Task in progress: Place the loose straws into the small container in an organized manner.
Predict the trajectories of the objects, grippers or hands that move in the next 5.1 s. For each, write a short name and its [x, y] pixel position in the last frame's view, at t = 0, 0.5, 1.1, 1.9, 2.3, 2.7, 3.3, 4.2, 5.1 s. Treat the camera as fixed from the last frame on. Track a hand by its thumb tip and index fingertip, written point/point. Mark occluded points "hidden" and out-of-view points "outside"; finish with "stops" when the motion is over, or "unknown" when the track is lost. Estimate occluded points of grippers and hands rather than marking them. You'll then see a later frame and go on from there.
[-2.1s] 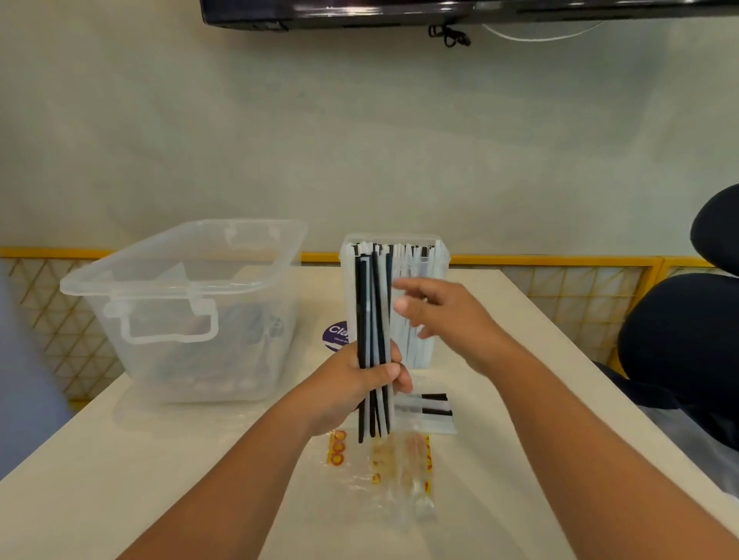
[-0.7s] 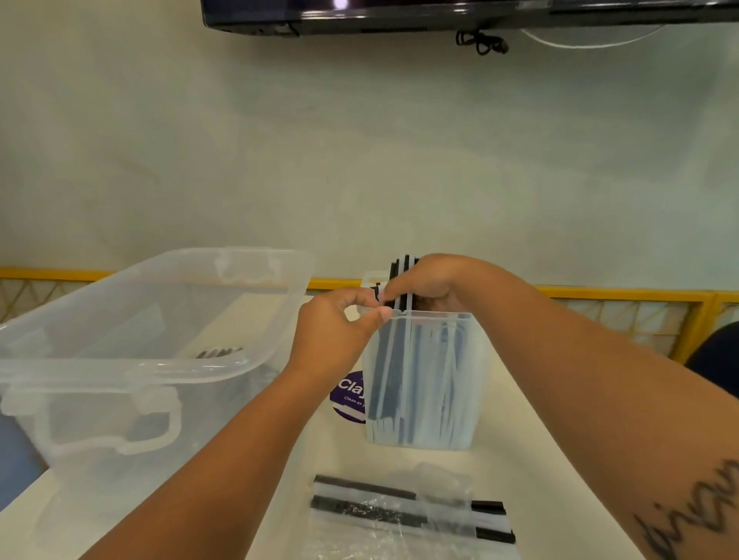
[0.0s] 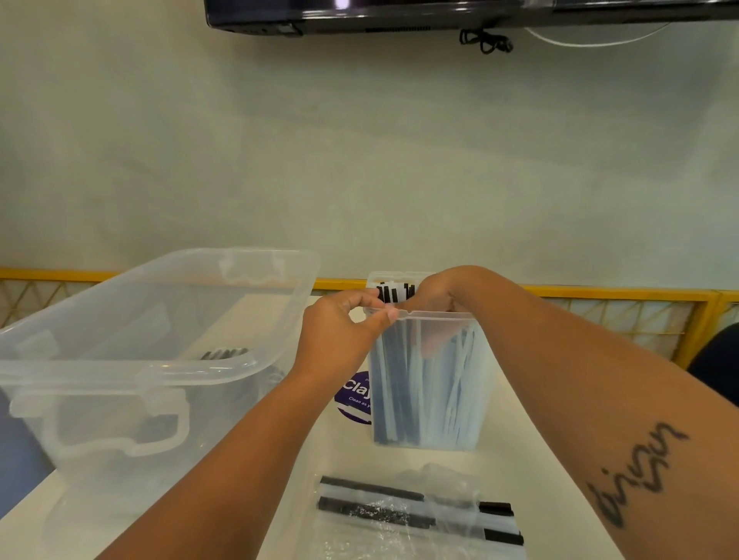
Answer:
bunch of black and white straws: [416, 522] [416, 522] [416, 522] [416, 528] [429, 538] [430, 531] [453, 518] [492, 395] [434, 492]
left hand: [395, 305]/[388, 304] [393, 306]/[389, 305] [391, 309]/[387, 295] [416, 539]/[411, 483] [427, 529]/[421, 482] outside/[475, 533] [520, 532]/[507, 521] [519, 335]/[575, 352] [469, 513]/[481, 536]
right hand: [390, 323]/[404, 306] [395, 277]/[389, 260] [386, 285]/[380, 286] outside/[470, 509] outside/[470, 540] outside/[487, 549] [628, 518]/[532, 471] [575, 503]/[527, 482] [468, 458]/[459, 426]

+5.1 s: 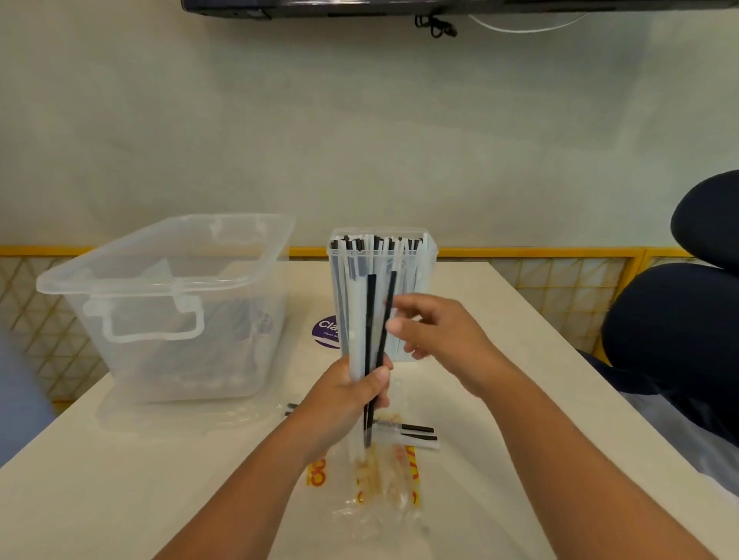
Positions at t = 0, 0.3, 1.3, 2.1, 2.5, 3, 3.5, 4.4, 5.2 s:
bunch of black and white straws: [369, 358] [381, 330] [372, 268] [375, 288] hidden hidden hidden hidden hidden
bunch of black and white straws: [376, 426] [376, 426] [376, 426] [376, 426] [376, 426] [376, 426] [376, 426] [367, 423] [398, 426]
clear plastic wrapper with yellow print: [364, 473] [364, 473] [364, 473] [364, 473] [364, 473] [364, 473] [364, 473] [378, 464] [371, 463]
left hand: [389, 363]/[394, 373] [407, 346]/[414, 350] [360, 260]/[346, 230] [360, 263]/[348, 232] [377, 261]/[360, 236] [382, 260]/[360, 204] [406, 423]/[375, 377] [380, 442]/[369, 401] [369, 436]/[365, 398]
right hand: [382, 323]/[378, 306] [349, 292]/[361, 282] [363, 248]/[361, 249] [374, 247]/[381, 239] [382, 255]/[368, 233] [384, 220]/[374, 200] [419, 354]/[411, 332] [438, 463]/[415, 420] [471, 435]/[437, 407]

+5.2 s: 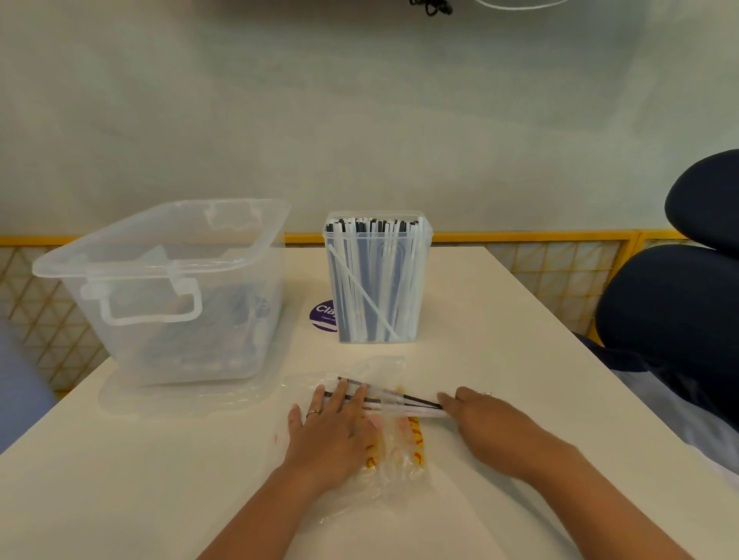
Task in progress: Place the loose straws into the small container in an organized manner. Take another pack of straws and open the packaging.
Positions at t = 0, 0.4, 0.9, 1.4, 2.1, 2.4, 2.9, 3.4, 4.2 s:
bunch of black and white straws: [395, 403] [432, 393] [432, 365] [449, 288] [376, 197] [423, 94] [391, 277] [396, 281] [396, 281]
clear plastic wrapper with yellow print: [369, 441] [372, 432] [369, 432] [365, 431] [365, 431] [365, 431] [365, 431] [351, 441] [361, 429]
left hand: [367, 414]/[362, 378] [368, 395]/[363, 373] [360, 392]/[353, 366] [438, 336]/[429, 296] [416, 246]/[386, 293] [367, 244]/[342, 216] [353, 347]/[349, 327] [332, 420]/[339, 402] outside/[318, 435]
right hand: [466, 411]/[433, 385] [474, 397]/[449, 374] [466, 357]/[455, 353] [484, 262]/[467, 263] [358, 130]/[364, 123] [419, 36]/[425, 40] [376, 227]/[391, 216] [355, 420]/[344, 394] [393, 450]/[401, 454]

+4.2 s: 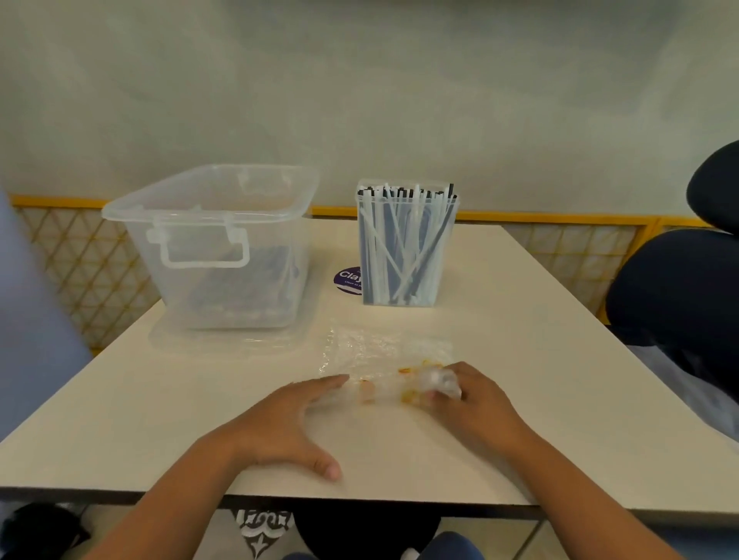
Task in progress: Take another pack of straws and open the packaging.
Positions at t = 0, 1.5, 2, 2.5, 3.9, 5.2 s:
clear plastic wrapper with yellow print: [387, 375] [272, 133] [281, 229] [285, 218] [241, 190] hidden
plastic pack of black and white straws: [240, 286] [240, 286] [252, 271] [265, 255] [205, 57] [421, 298]
left hand: [339, 485]/[351, 375] [236, 210]/[237, 202] unknown
right hand: [419, 390]/[426, 394] [299, 99]/[271, 37] [264, 212]/[256, 205] [258, 211]/[261, 203] outside [432, 238]/[432, 206]

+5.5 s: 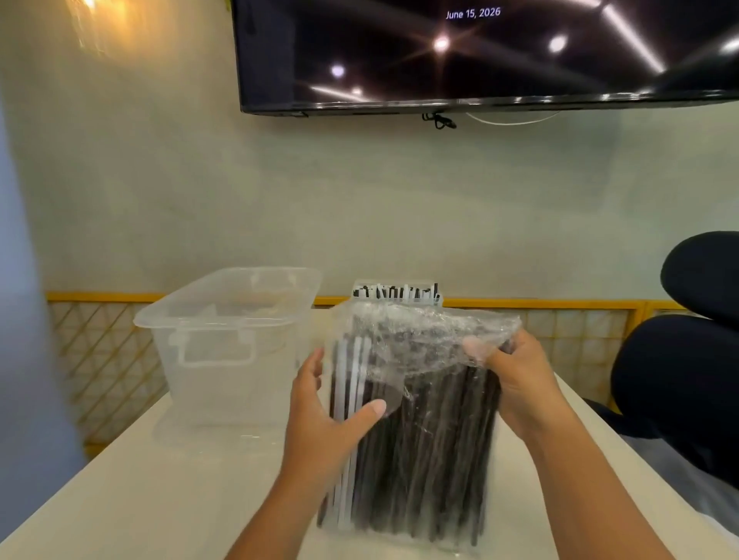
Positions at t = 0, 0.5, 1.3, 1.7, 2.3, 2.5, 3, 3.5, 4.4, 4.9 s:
plastic pack of black and white straws: [413, 427] [391, 433] [396, 459] [396, 464] [394, 464] [395, 462] [395, 428] [382, 405] [382, 397] [385, 391]
left hand: [385, 397]/[327, 340] [368, 397]/[355, 380] [368, 393]/[367, 389] [374, 394]/[372, 392] [377, 394]/[365, 394] [371, 399]/[364, 392] [366, 396]/[361, 386] [349, 390]/[351, 376] [353, 381]/[353, 368] [365, 214]/[369, 205]
right hand: [451, 340]/[462, 334] [437, 373]/[449, 334] [388, 430]/[382, 405] [385, 421]/[380, 413] [400, 384]/[392, 393] [425, 324]/[417, 343] [414, 176]/[409, 187] [431, 204]/[420, 206] [447, 265]/[428, 268] [406, 286]/[425, 266]

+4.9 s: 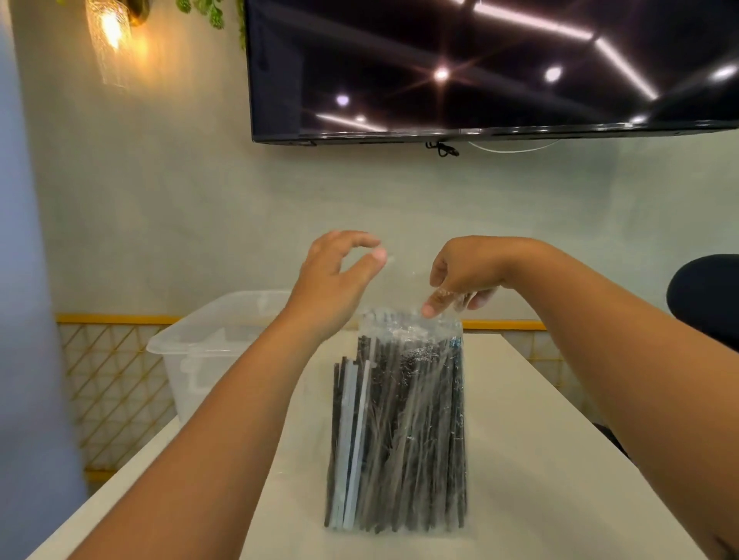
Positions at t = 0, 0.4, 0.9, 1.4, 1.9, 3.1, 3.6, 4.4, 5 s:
plastic pack of black and white straws: [400, 421] [401, 423] [401, 431] [395, 410] [394, 430] [397, 439] [410, 448] [413, 527] [414, 536]
left hand: [378, 246]/[381, 237] [356, 291]/[343, 294] [342, 351]/[361, 301] [368, 360]/[361, 316] [373, 386]/[370, 325] [360, 387]/[370, 385] [384, 417]/[385, 425] [406, 485]/[404, 495] [386, 476]/[395, 486]
right hand: [417, 314]/[435, 294] [452, 295]/[427, 277] [451, 347]/[416, 296] [438, 366]/[417, 316] [422, 387]/[415, 310] [439, 412]/[409, 372] [451, 458]/[421, 434] [443, 497]/[425, 446] [432, 468]/[434, 490]

